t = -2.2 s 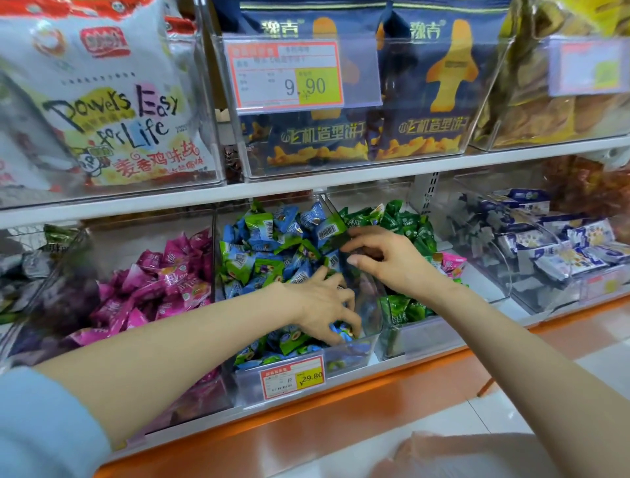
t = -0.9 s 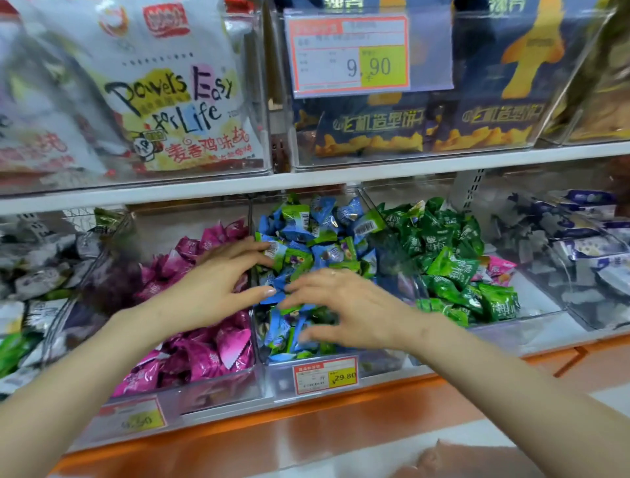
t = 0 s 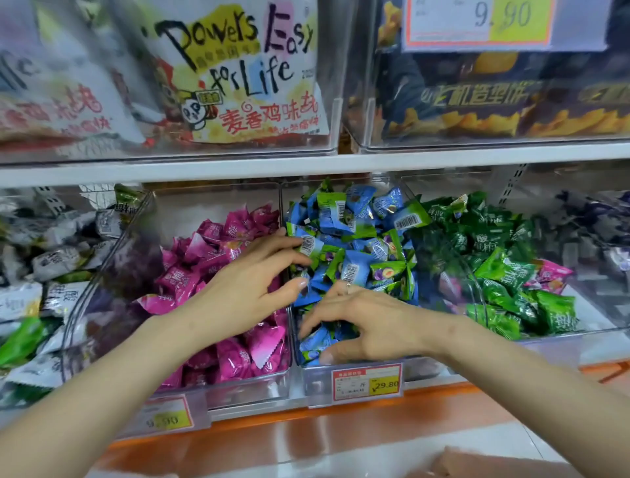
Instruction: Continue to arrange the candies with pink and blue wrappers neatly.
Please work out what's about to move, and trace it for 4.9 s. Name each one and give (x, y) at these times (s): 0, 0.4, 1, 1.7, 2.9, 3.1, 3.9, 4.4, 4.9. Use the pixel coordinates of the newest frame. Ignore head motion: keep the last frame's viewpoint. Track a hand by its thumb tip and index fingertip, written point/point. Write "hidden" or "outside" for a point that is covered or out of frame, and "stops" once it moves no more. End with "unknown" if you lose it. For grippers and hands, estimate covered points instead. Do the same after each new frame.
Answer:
left hand: (304, 281)/(316, 259) (299, 281)/(312, 269) (302, 281)/(317, 251) (297, 278)/(314, 254) (298, 278)/(312, 250) (302, 280)/(311, 242) (303, 281)/(298, 230) (306, 279)/(301, 232) (313, 219)/(310, 173)
right hand: (311, 355)/(294, 332) (367, 330)/(337, 347) (324, 360)/(297, 340) (364, 347)/(360, 326) (347, 328)/(354, 315) (340, 338)/(341, 320) (326, 319)/(306, 303) (364, 273)/(351, 274) (327, 237)/(315, 211)

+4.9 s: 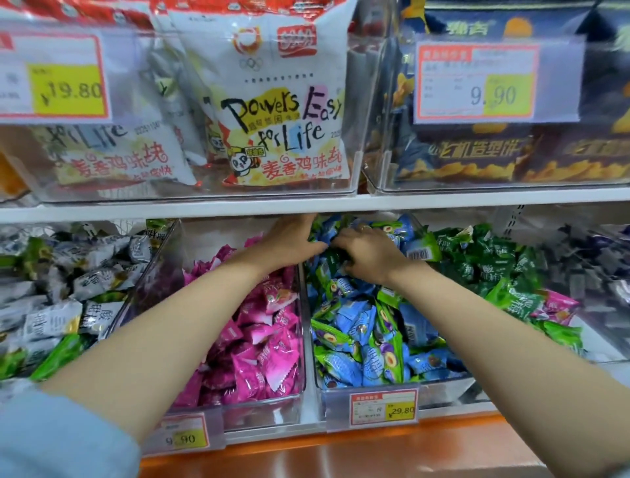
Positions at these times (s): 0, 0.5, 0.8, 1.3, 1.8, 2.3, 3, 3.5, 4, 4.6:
dark green candy packet: hidden hidden (373, 269) (446, 261) (449, 252) (451, 250) stops
blue and green candy packet: hidden hidden hidden (403, 286) (403, 286) (403, 286) (397, 275) (397, 262) (346, 236) hidden
left hand: (327, 247)/(324, 204) (317, 252)/(331, 232) (314, 268)/(338, 269) (359, 271)/(361, 233) (318, 274)/(350, 286) (358, 273)/(381, 269) (395, 291)/(397, 259) (389, 274)/(385, 244) (351, 250)/(334, 230) (383, 274)/(387, 244)
right hand: (339, 264)/(328, 239) (353, 278)/(344, 269) (378, 268)/(371, 258) (458, 255)/(457, 262) (450, 253)/(458, 234) (445, 258)/(446, 239) (447, 249)/(459, 239) (447, 244)/(461, 231) (452, 245)/(461, 236) (449, 246)/(456, 241)

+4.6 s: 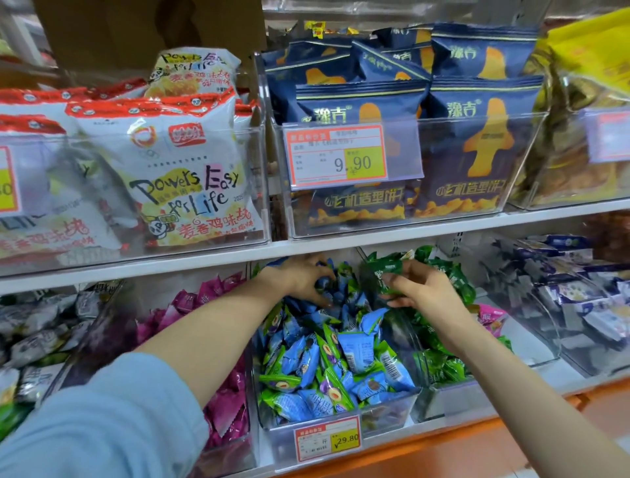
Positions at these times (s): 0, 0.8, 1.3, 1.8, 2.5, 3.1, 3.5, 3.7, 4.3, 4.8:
dark green candy packet: (386, 273) (388, 272) (390, 270) (389, 271) (394, 269) (402, 275) (402, 274) (402, 276) (388, 282) (392, 280)
left hand: (333, 304)/(338, 274) (300, 303)/(305, 274) (336, 287)/(345, 274) (290, 211)/(304, 229) (347, 273)/(344, 270) (323, 288)/(312, 290) (348, 282)/(346, 265) (347, 297)/(346, 266) (317, 299)/(315, 286) (359, 296)/(357, 284)
right hand: (381, 274)/(389, 268) (385, 275)/(399, 271) (385, 274)/(404, 274) (384, 275)/(391, 269) (392, 271)/(403, 272) (400, 274)/(409, 268) (401, 274)/(413, 268) (399, 275)/(412, 258) (385, 282)/(403, 291) (386, 274)/(403, 280)

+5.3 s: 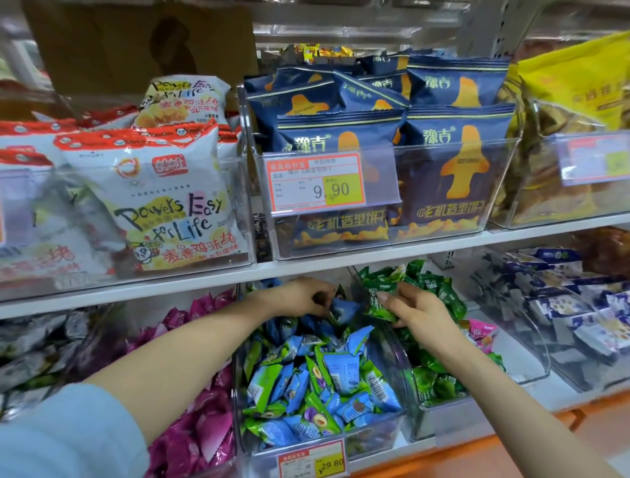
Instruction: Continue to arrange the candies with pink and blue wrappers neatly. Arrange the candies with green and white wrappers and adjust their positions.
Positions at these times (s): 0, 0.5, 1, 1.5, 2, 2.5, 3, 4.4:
dark green candy packet: (380, 298) (379, 299) (381, 299) (381, 301) (388, 294) (402, 299) hidden hidden
left hand: (328, 313)/(326, 307) (267, 325)/(263, 312) (363, 385)/(378, 349) (319, 359)/(325, 344) (337, 355)/(329, 368) (325, 352)/(340, 344) (317, 357)/(327, 350) (309, 345)/(321, 343)
right hand: (372, 291)/(380, 294) (375, 291)/(394, 296) (376, 291)/(397, 297) (375, 296)/(397, 297) (385, 295)/(397, 303) (400, 293)/(415, 284) (362, 321)/(356, 300) (335, 307)/(324, 312)

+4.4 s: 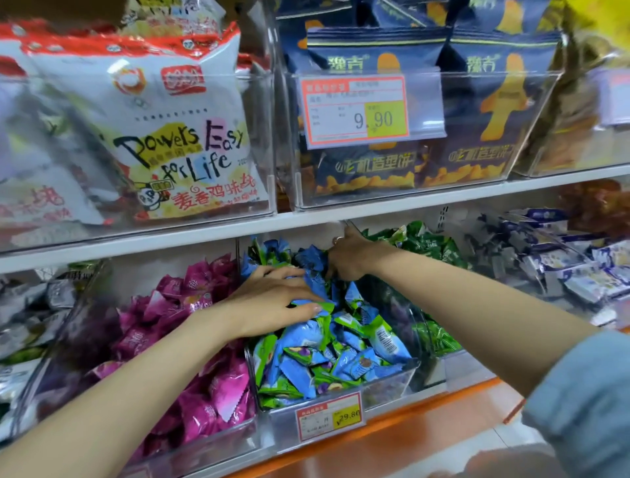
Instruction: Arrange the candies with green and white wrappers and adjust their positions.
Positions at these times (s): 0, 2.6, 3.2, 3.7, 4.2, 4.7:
blue and green candy packet: hidden (345, 242) (348, 299) hidden hidden hidden
left hand: (321, 304)/(330, 302) (322, 302)/(330, 301) (326, 305)/(324, 300) (334, 314)/(320, 262) (338, 293)/(324, 254) (335, 282)/(344, 259)
right hand: (339, 269)/(326, 275) (345, 279)/(332, 238) (352, 324)/(327, 266) (324, 336)/(308, 275) (312, 332)/(302, 298) (384, 263)/(368, 255)

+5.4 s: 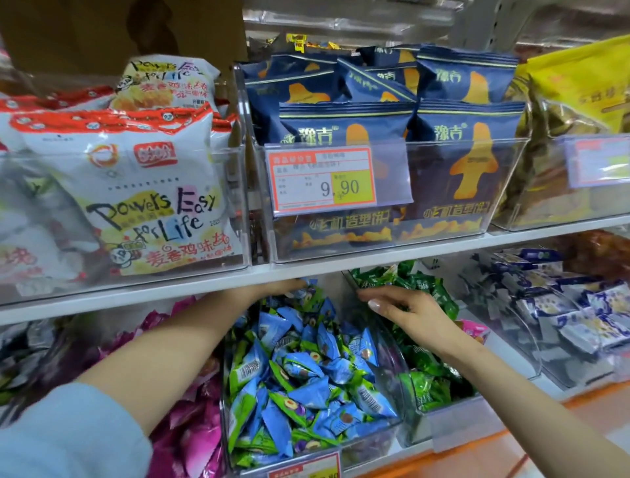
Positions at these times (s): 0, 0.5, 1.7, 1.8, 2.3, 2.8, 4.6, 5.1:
left hand: (301, 280)/(300, 272) (265, 297)/(267, 275) (236, 331)/(231, 291) (236, 332)/(230, 291) (235, 331)/(229, 293) (235, 332)/(230, 294) (239, 331)/(232, 292) (237, 327)/(230, 290)
right hand: (369, 303)/(357, 294) (356, 304)/(347, 295) (238, 316)/(237, 291) (239, 320)/(235, 296) (251, 331)/(250, 310) (285, 311)/(289, 301) unknown

